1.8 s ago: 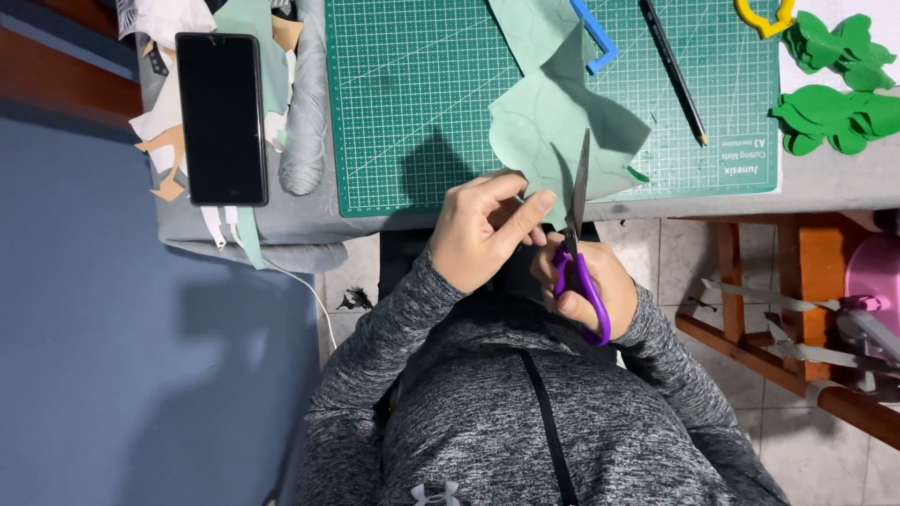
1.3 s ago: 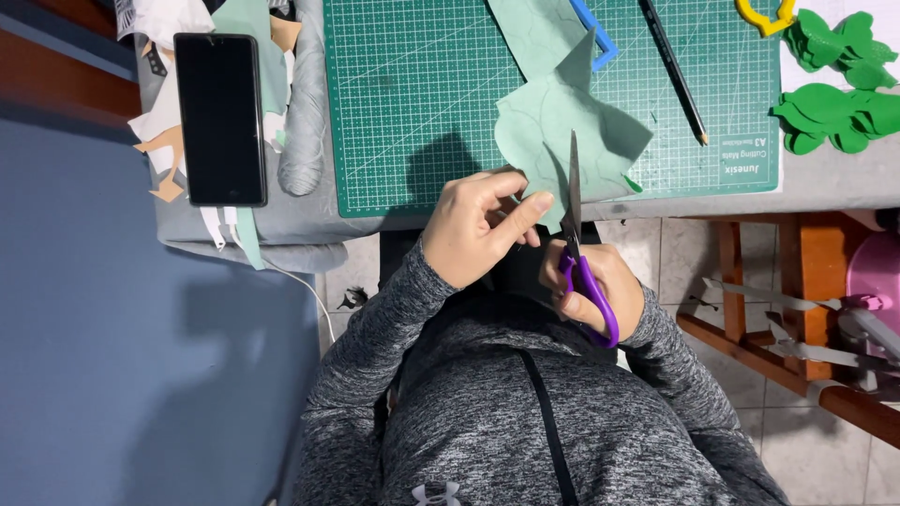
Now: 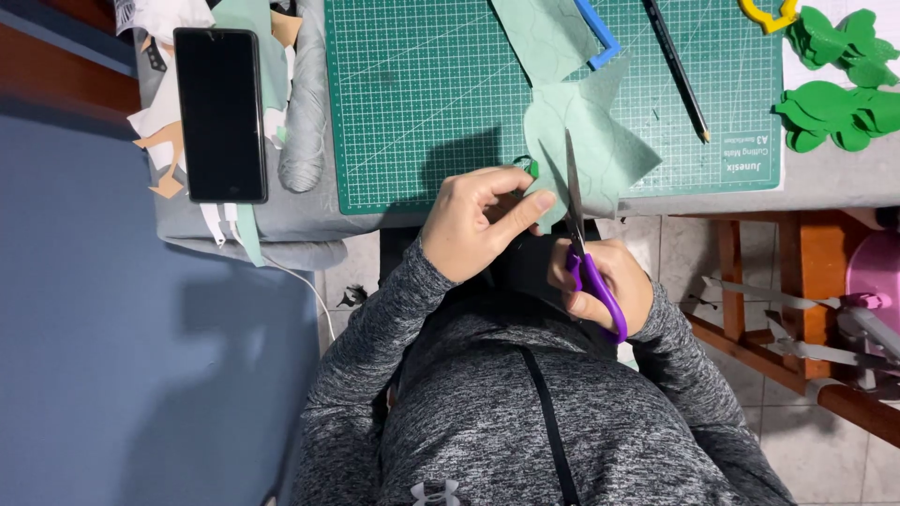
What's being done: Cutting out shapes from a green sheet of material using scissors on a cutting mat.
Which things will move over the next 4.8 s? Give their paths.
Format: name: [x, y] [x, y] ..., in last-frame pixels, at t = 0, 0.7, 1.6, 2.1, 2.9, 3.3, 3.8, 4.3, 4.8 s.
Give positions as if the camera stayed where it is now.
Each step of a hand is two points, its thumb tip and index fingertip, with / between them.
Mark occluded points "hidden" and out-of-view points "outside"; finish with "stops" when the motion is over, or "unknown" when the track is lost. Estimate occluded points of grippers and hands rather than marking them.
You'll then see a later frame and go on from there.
purple-handled scissors: [579, 250] [576, 254] [586, 256] [590, 257] [579, 254] [562, 261] [562, 260] [568, 260] [569, 261]
small jagged pale green piece: [584, 152] [596, 168] [600, 177] [602, 184] [589, 170] [588, 165] [585, 159] [597, 157] [597, 158]
left hand: [544, 194]/[539, 210] [545, 198]/[544, 214] [547, 212]/[542, 225] [544, 215]/[539, 225] [540, 200]/[540, 200] [543, 200]/[539, 201] [544, 201]/[537, 205] [555, 184]/[551, 193] [555, 186]/[547, 201]
right hand: [565, 308]/[576, 294] [559, 316]/[572, 294] [579, 323]/[595, 296] [584, 321]/[606, 294] [567, 317]/[589, 295] [535, 312]/[548, 292] [529, 302]/[555, 294] [536, 302]/[548, 286] [537, 299]/[551, 282]

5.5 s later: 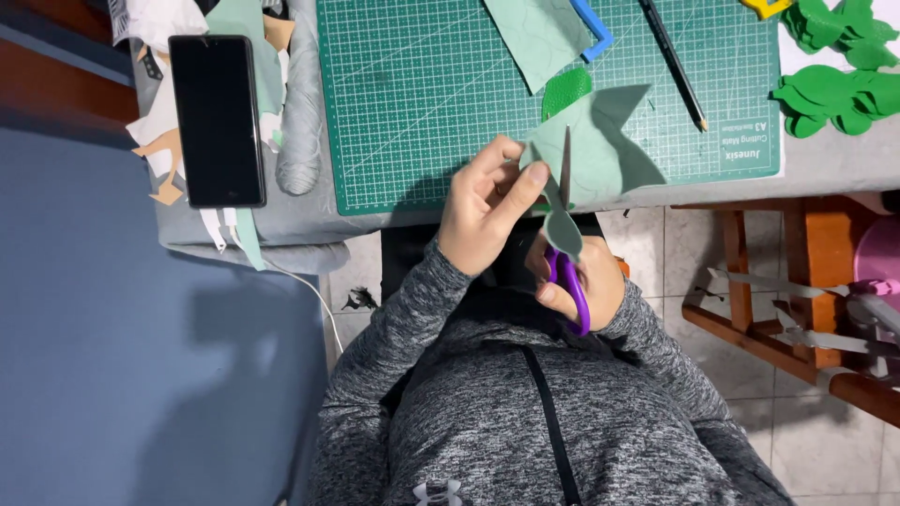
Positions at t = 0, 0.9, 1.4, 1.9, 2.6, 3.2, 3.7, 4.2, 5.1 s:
purple-handled scissors: [561, 256] [562, 242] [566, 247] [570, 251] [580, 263] [585, 248] [585, 245] [586, 242] [591, 238]
small jagged pale green piece: [588, 155] [587, 153] [588, 148] [593, 153] [591, 157] [593, 166] [595, 176] [599, 185] [604, 193]
left hand: [541, 168]/[537, 171] [543, 177]/[540, 174] [538, 173]/[534, 171] [548, 172]/[541, 170] [542, 175]/[541, 179] [549, 176]/[542, 187] [547, 178]/[543, 191] [555, 180]/[540, 190] [554, 180]/[551, 195]
right hand: [529, 297]/[541, 283] [550, 288]/[535, 279] [545, 285]/[545, 285] [563, 289]/[548, 279] [557, 288]/[562, 288] [559, 293]/[573, 290] [570, 295]/[579, 283] [572, 307]/[570, 275] [583, 314]/[584, 284]

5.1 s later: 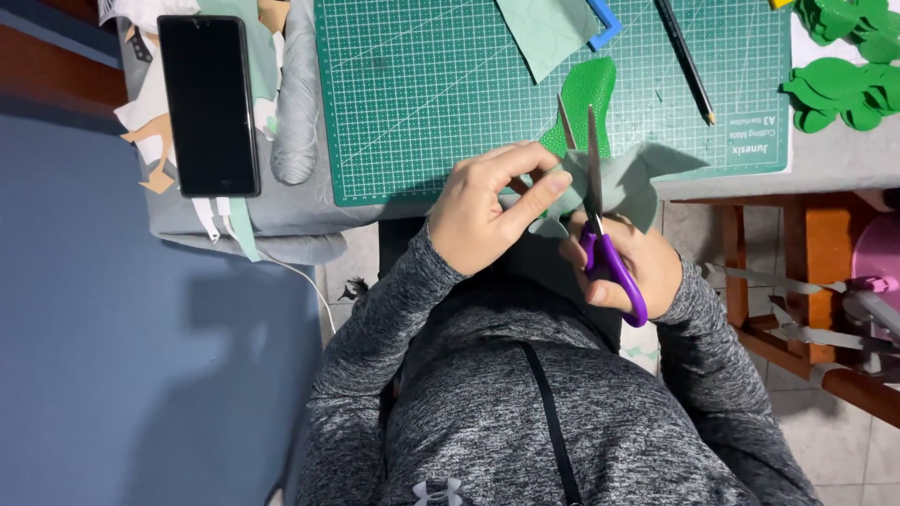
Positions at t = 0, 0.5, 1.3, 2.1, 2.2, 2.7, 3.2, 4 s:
purple-handled scissors: [596, 232] [600, 226] [609, 225] [619, 227] [619, 224] [593, 225] [589, 226] [601, 210]
small jagged pale green piece: [613, 186] [609, 185] [609, 185] [610, 184] [610, 181] [608, 170] [606, 171] [590, 152]
left hand: [562, 171]/[557, 188] [556, 165]/[553, 185] [563, 175]/[556, 189] [563, 185]/[560, 180] [568, 180]/[558, 180] [570, 167]/[562, 176] [567, 170]/[558, 181] [554, 149]/[548, 142]
right hand: [587, 310]/[588, 279] [590, 298]/[603, 272] [600, 304]/[613, 270] [603, 295]/[636, 268] [602, 295]/[634, 267] [572, 286]/[574, 268] [558, 276]/[560, 258] [586, 281]/[609, 253]

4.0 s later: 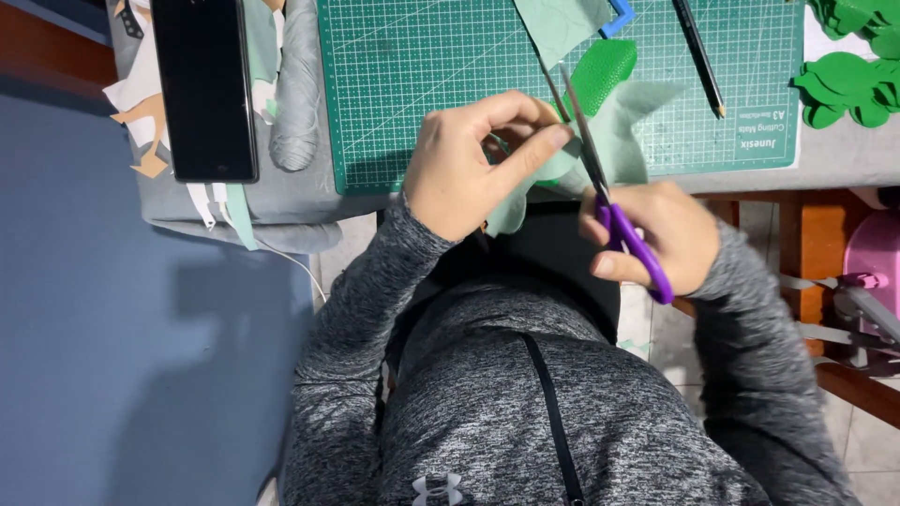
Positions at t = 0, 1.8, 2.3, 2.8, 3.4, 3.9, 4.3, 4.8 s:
purple-handled scissors: [605, 204] [628, 71] hidden hidden [622, 130] [633, 140] [600, 291] [579, 247]
small jagged pale green piece: [598, 143] [531, 169] [471, 127] hidden hidden hidden hidden hidden
long green sheet with traced outlines: [596, 79] [596, 79] [613, 102] [605, 89] [542, 139] [513, 140] [512, 115] [528, 119]
left hand: [561, 140]/[555, 132] [575, 199]/[544, 152] [568, 184]/[572, 158] [528, 172]/[507, 161] [530, 157]/[516, 162] [538, 177]/[494, 154] [549, 168]/[508, 144] [561, 186]/[513, 158]
right hand: [589, 276]/[611, 247] [573, 89]/[600, 75] unknown

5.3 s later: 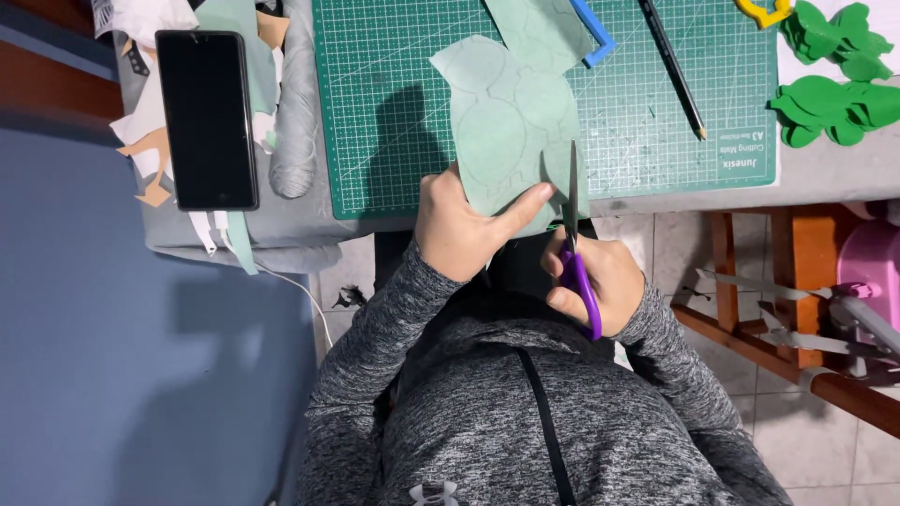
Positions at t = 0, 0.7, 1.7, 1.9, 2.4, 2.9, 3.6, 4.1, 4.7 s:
long green sheet with traced outlines: [512, 132] [517, 130] [515, 145] [507, 149] [505, 161] [504, 160] [503, 149] [498, 145] [502, 135]
left hand: [556, 192]/[507, 172] [559, 193]/[510, 181] [546, 189]/[513, 168] [550, 201]/[512, 171] [571, 200]/[530, 186] [565, 201]/[523, 183] [555, 213]/[519, 167] [545, 210]/[508, 168] [553, 209]/[507, 172]
right hand: [543, 304]/[554, 277] [542, 303]/[556, 278] [543, 300]/[557, 280] [544, 298]/[550, 282] [544, 290]/[542, 292] [548, 286]/[546, 288] [557, 288]/[556, 282] [552, 297]/[561, 284] [561, 296]/[563, 278]

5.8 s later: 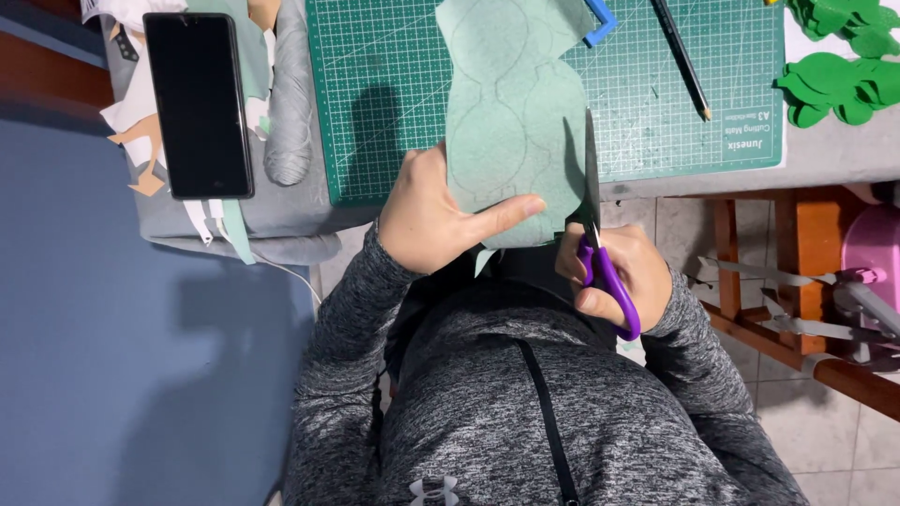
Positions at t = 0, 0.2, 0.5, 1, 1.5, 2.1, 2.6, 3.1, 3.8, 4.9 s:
purple-handled scissors: [593, 239] [595, 242] [594, 237] [600, 242] [606, 241] [615, 246] [616, 243] [592, 236] [592, 242] [592, 234]
long green sheet with traced outlines: [515, 119] [519, 120] [528, 113] [537, 116] [552, 122] [558, 129] [560, 125] [555, 143] [553, 144] [552, 129]
left hand: [557, 209]/[496, 177] [551, 214]/[497, 174] [559, 208]/[503, 161] [548, 208]/[512, 152] [540, 205]/[531, 106] [537, 204]/[544, 96] [547, 201]/[538, 92] [558, 191]/[535, 91] [564, 196]/[537, 103] [559, 166]/[536, 97]
right hand: [571, 312]/[583, 288] [572, 312]/[591, 291] [576, 315]/[583, 283] [582, 316]/[598, 286] [588, 318]/[600, 276] [599, 312]/[625, 279] [601, 310]/[631, 280] [573, 302]/[564, 274] [553, 287]/[555, 274] [552, 281]/[560, 266]

